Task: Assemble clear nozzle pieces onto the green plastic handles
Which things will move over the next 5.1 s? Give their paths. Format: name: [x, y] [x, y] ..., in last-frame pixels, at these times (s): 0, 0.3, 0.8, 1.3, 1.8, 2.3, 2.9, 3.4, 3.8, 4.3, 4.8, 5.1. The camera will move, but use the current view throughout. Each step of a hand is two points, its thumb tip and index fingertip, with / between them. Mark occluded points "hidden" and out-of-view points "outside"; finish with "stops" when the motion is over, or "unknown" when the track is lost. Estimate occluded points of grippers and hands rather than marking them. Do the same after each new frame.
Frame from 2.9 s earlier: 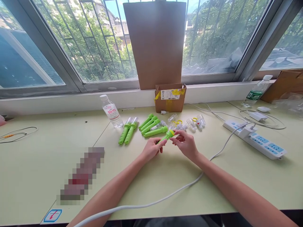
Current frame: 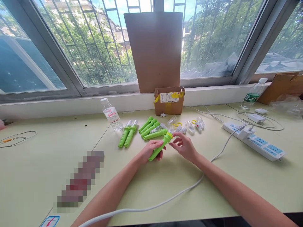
left hand: [164, 141]/[165, 150] [165, 142]/[167, 150] [165, 142]/[167, 151] [168, 145]/[165, 147] [166, 142]/[167, 149] [164, 140]/[167, 151] [169, 146]/[165, 148] [167, 144]/[167, 150] [167, 143]/[167, 149] [169, 145]/[166, 149] [167, 142]/[167, 150] [165, 141]/[166, 151]

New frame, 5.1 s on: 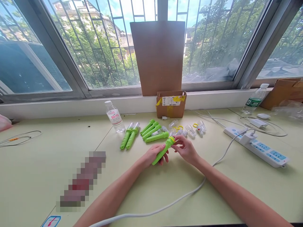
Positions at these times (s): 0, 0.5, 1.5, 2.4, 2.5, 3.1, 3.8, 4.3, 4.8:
green plastic handle with yellow ring: [163, 151] [166, 145] [163, 150] [164, 151] [164, 151] [162, 151] [162, 152] stops
left hand: [166, 143]/[168, 154] [172, 149]/[167, 150] [169, 146]/[168, 152] [171, 150]/[165, 150] [171, 149]/[167, 150] [167, 145]/[168, 152] [170, 150]/[166, 149] [168, 146]/[169, 151] [170, 149]/[168, 151]

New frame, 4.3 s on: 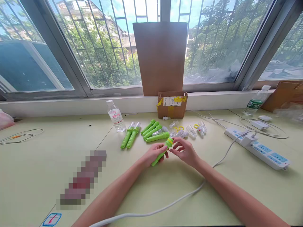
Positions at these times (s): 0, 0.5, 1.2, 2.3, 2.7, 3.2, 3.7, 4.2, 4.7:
green plastic handle with yellow ring: [162, 152] [161, 153] [162, 155] [165, 145] [163, 148] [161, 152] stops
left hand: [168, 146]/[169, 151] [170, 149]/[168, 152] [169, 145]/[170, 153] [171, 149]/[162, 152] [169, 146]/[165, 154] [167, 144]/[165, 155] [171, 149]/[164, 149] [168, 145]/[168, 151] [170, 148]/[167, 149]

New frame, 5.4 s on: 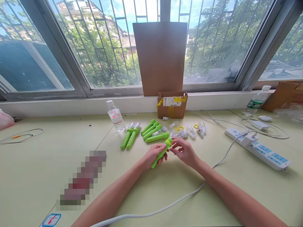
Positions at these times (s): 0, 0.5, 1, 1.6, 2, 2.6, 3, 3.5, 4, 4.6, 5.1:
green plastic handle with yellow ring: [162, 153] [165, 146] [165, 149] [165, 150] [164, 152] stops
left hand: [167, 144]/[168, 153] [171, 149]/[163, 149] [167, 143]/[167, 154] [172, 149]/[167, 149] [170, 145]/[171, 151] [170, 146]/[167, 149] [167, 143]/[169, 151] [172, 148]/[169, 151] [168, 143]/[169, 152] [171, 147]/[168, 150] [165, 141]/[170, 152]

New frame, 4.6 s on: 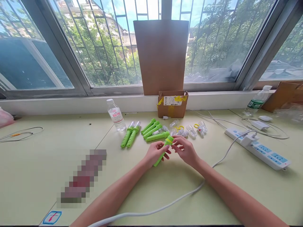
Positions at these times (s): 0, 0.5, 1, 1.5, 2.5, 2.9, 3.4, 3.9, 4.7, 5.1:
clear nozzle piece: [172, 134] [171, 135] [172, 135] [173, 136] [179, 139] [181, 138] [191, 130] [192, 130] [192, 130] [203, 127]
left hand: [171, 146]/[168, 149] [165, 140]/[170, 150] [169, 143]/[167, 152] stops
right hand: [173, 145]/[172, 145] [172, 146]/[171, 145] [171, 147]/[171, 145] [175, 147]/[170, 142] [178, 139]/[178, 141] [182, 135]/[182, 139] [199, 125]/[192, 129] [193, 130]/[194, 130] [193, 130]/[194, 130] [201, 124]/[201, 128]

